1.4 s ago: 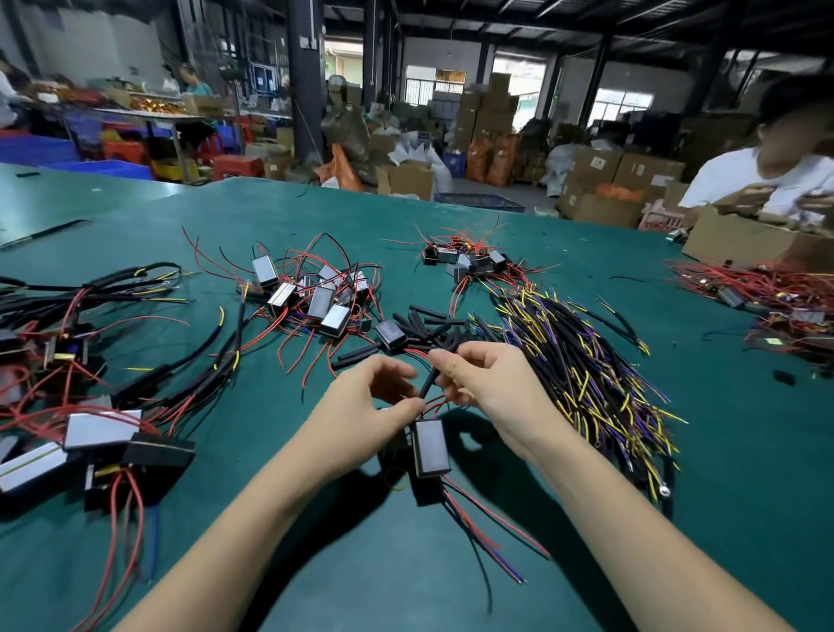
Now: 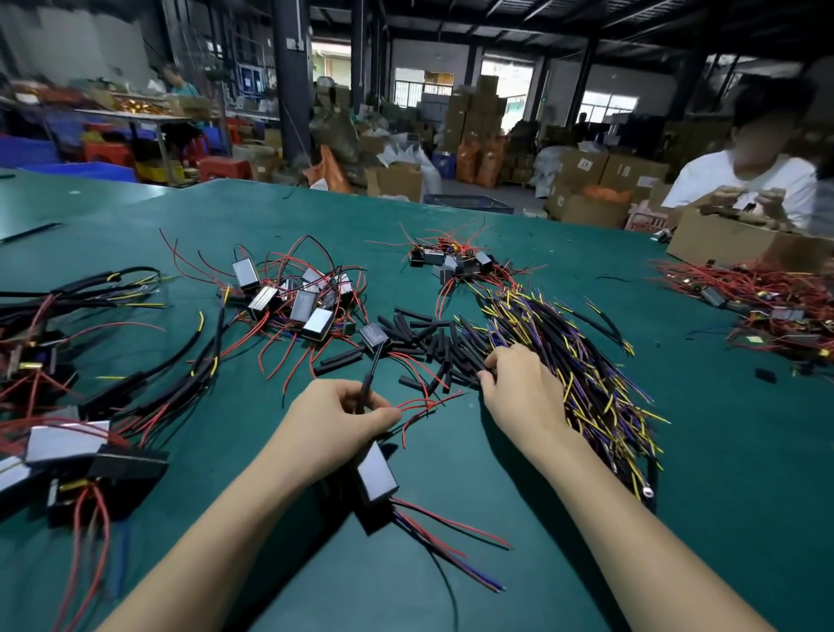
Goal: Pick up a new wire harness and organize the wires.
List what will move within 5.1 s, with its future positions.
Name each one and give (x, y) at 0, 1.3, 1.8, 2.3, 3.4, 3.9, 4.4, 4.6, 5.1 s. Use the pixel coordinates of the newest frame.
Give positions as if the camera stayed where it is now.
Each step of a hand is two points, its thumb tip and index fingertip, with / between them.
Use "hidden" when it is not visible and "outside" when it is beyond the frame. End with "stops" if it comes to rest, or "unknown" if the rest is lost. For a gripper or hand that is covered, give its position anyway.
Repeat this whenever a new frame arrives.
grey and black module with red, blue and black wires: (375, 474) (362, 448) (365, 450) (366, 451) (384, 452) (388, 450) (367, 459) (366, 469) (362, 461)
short black sleeve tube: (366, 388) (331, 362) (335, 364) (337, 366) (388, 376) (381, 371) (356, 370) (352, 374) (355, 407)
short black sleeve tube: hidden (497, 336) (459, 326) (426, 336) (408, 370) (409, 375) (397, 379) (396, 386) (392, 403)
left hand: (399, 407)/(391, 418) (381, 347)/(389, 351) (386, 348)/(396, 352) (394, 356)/(396, 349) (399, 402)/(395, 391) (402, 403)/(386, 415) (394, 365)/(401, 372) (402, 365)/(399, 376) (355, 330)/(369, 334)
right hand: (483, 363)/(489, 361) (504, 352)/(504, 360) (460, 322)/(470, 325) (416, 338)/(422, 339) (390, 395)/(384, 384) (432, 333)/(422, 345) (412, 339)/(406, 352) (404, 346)/(400, 359) (412, 363)/(413, 382)

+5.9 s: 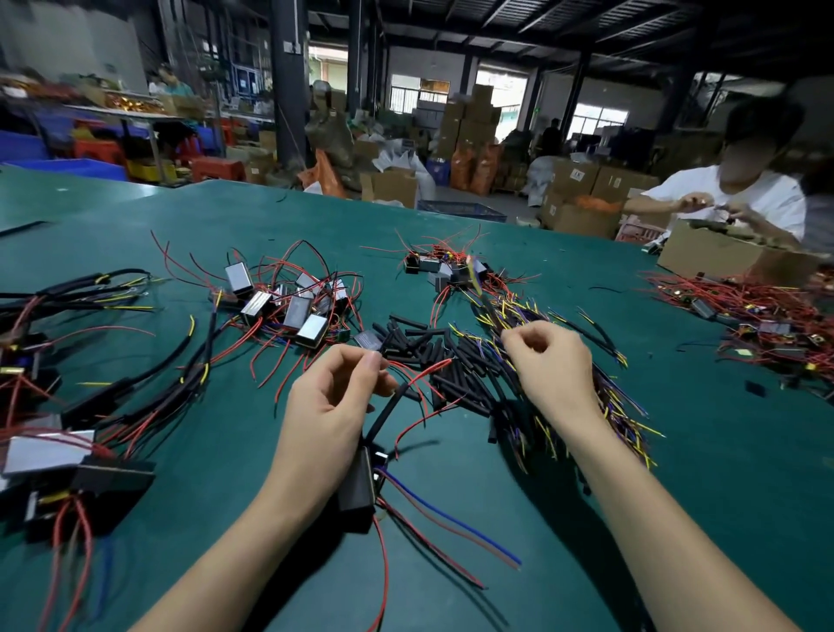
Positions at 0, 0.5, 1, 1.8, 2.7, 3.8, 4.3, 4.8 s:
black cable with yellow and purple wires: (493, 317) (469, 307) (470, 317) (469, 328) (456, 357) (452, 369) (455, 367) (445, 390)
left hand: (376, 356)/(389, 373) (367, 353)/(386, 359) (388, 356)/(409, 371) (392, 361)/(395, 378) (401, 375)/(408, 393) (393, 359)/(397, 372) (390, 355)/(396, 377) (359, 341)/(372, 326)
right hand: (509, 331)/(502, 347) (467, 322)/(450, 303) (457, 327)/(457, 312) (454, 341)/(458, 323) (477, 315)/(484, 360) (407, 372)/(409, 378) (405, 369)/(410, 378) (406, 363)/(413, 370)

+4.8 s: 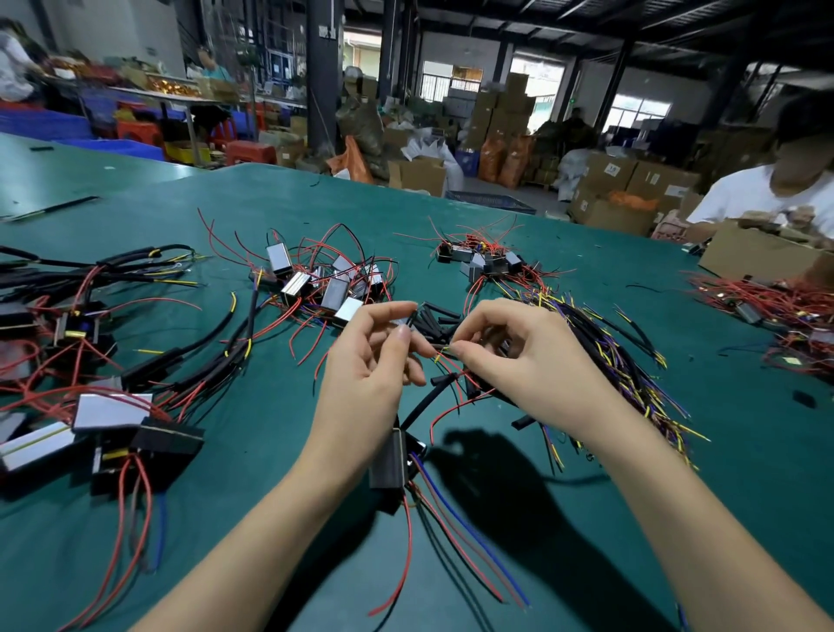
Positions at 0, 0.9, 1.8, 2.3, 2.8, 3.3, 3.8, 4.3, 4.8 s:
short black sleeve tube: (425, 403) (429, 406) (423, 400) (431, 401) (428, 389) (426, 384) (429, 384) (422, 393) (414, 403)
black cable with yellow and purple wires: (487, 378) (494, 408) (492, 419) (493, 393) (501, 394) (500, 396) (506, 398) (512, 395) (514, 393)
left hand: (403, 324)/(418, 309) (435, 333)/(413, 305) (427, 334)/(413, 305) (436, 352)/(448, 331) (433, 330)/(466, 306) (431, 337)/(457, 327) (433, 334)/(445, 335) (443, 344)/(445, 328) (435, 322)/(442, 330)
right hand: (449, 349)/(456, 356) (439, 325)/(444, 336) (433, 336)/(435, 346) (440, 339)/(440, 347) (445, 336)/(444, 338) (445, 334)/(445, 335) (448, 335)/(450, 338) (449, 337)/(453, 344) (450, 342)/(454, 349)

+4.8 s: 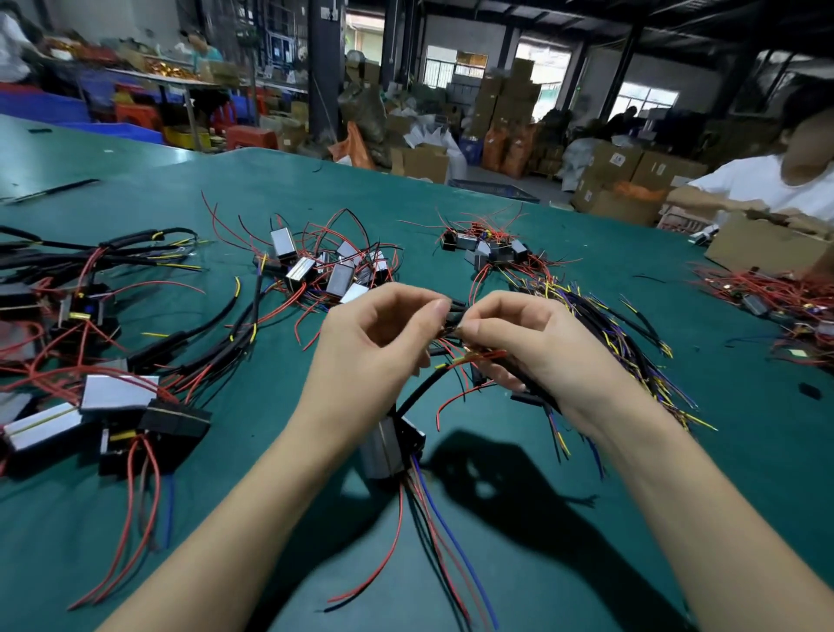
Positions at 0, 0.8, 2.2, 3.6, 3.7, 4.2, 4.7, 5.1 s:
grey and black module with red, blue and black wires: (384, 448) (368, 456) (355, 460) (328, 432) (327, 430) (329, 438) (345, 447) (353, 458)
short black sleeve tube: (422, 388) hidden hidden (386, 374) (386, 373) (392, 385) (395, 380) (398, 376)
black cable with yellow and purple wires: (524, 379) (516, 392) (534, 412) (483, 339) (477, 334) (489, 356) (494, 351) (537, 416)
left hand: (444, 307)/(451, 315) (424, 357)/(430, 346) (450, 347)/(459, 353) (417, 312)/(423, 340) (419, 312)/(425, 347) (429, 323)/(437, 350) (435, 336)/(435, 344) (444, 336)/(446, 348)
right hand: (459, 328)/(463, 334) (448, 352)/(449, 361) (460, 356)/(466, 365) (454, 364)/(429, 322) (456, 343)/(432, 312) (452, 329)/(442, 328) (448, 338)/(450, 353) (448, 358)/(451, 366)

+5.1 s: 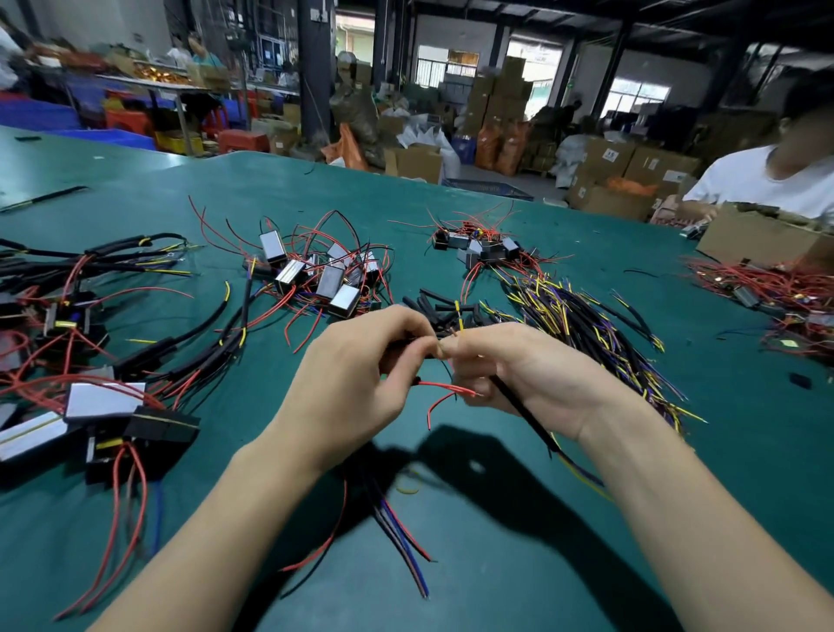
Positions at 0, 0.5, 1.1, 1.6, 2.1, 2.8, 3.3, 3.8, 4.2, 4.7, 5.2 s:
grey and black module with red, blue and black wires: (341, 459) (326, 442) (330, 459) (330, 448) (334, 446) (329, 442) (316, 442) (324, 446) (320, 439) (334, 452) (331, 454)
black cable with yellow and purple wires: (524, 412) (475, 340) (485, 368) (491, 392) (487, 376) (481, 337) (476, 346) (478, 339) (485, 349) (491, 372) (494, 362)
left hand: (430, 334)/(433, 346) (410, 313)/(416, 340) (423, 337)/(419, 349) (415, 328)/(414, 342) (435, 341)/(426, 333) (415, 310)/(419, 330) (408, 313)/(430, 320) (423, 324)/(416, 341) (406, 323)/(427, 324) (441, 346)/(447, 324) (418, 323)/(420, 341)
right hand: (435, 356)/(438, 364) (436, 323)/(425, 303) (432, 341)/(429, 360) (438, 331)/(425, 345) (440, 321)/(436, 324) (427, 325)/(419, 330) (423, 325)/(423, 328) (422, 330)/(423, 336) (436, 324)/(429, 330) (439, 331)/(430, 333) (430, 336)/(426, 344)

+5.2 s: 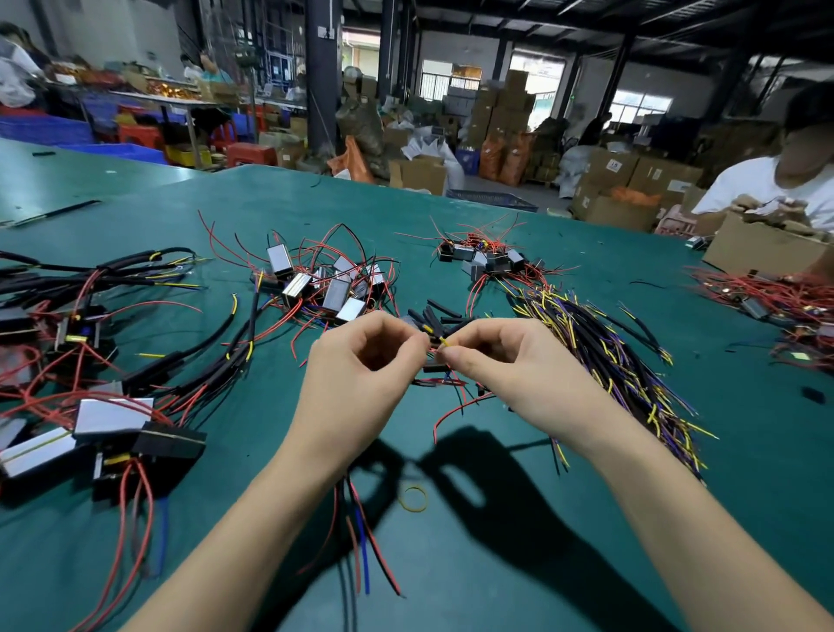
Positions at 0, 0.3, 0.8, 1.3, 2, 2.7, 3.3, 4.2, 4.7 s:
grey and black module with red, blue and black wires: (339, 472) (341, 478) (338, 475) (336, 462) (340, 477) (338, 483) (350, 452) (347, 465) (347, 477)
black cable with yellow and purple wires: (502, 378) (505, 389) (506, 401) (498, 380) (510, 393) (499, 395) (493, 380) (505, 390) (504, 393)
left hand: (426, 338)/(427, 357) (443, 356)/(447, 337) (439, 355)/(447, 343) (425, 338)/(428, 364) (436, 343)/(431, 347) (465, 392)/(456, 382) (431, 335)/(435, 323) (444, 347)/(449, 334) (440, 345)/(449, 336)
right hand: (438, 351)/(434, 359) (443, 345)/(440, 354) (455, 359)/(444, 369) (436, 349)/(434, 356) (441, 352)/(444, 364) (451, 334)/(450, 340) (458, 323)/(452, 320) (452, 333)/(454, 336) (449, 338)/(446, 336)

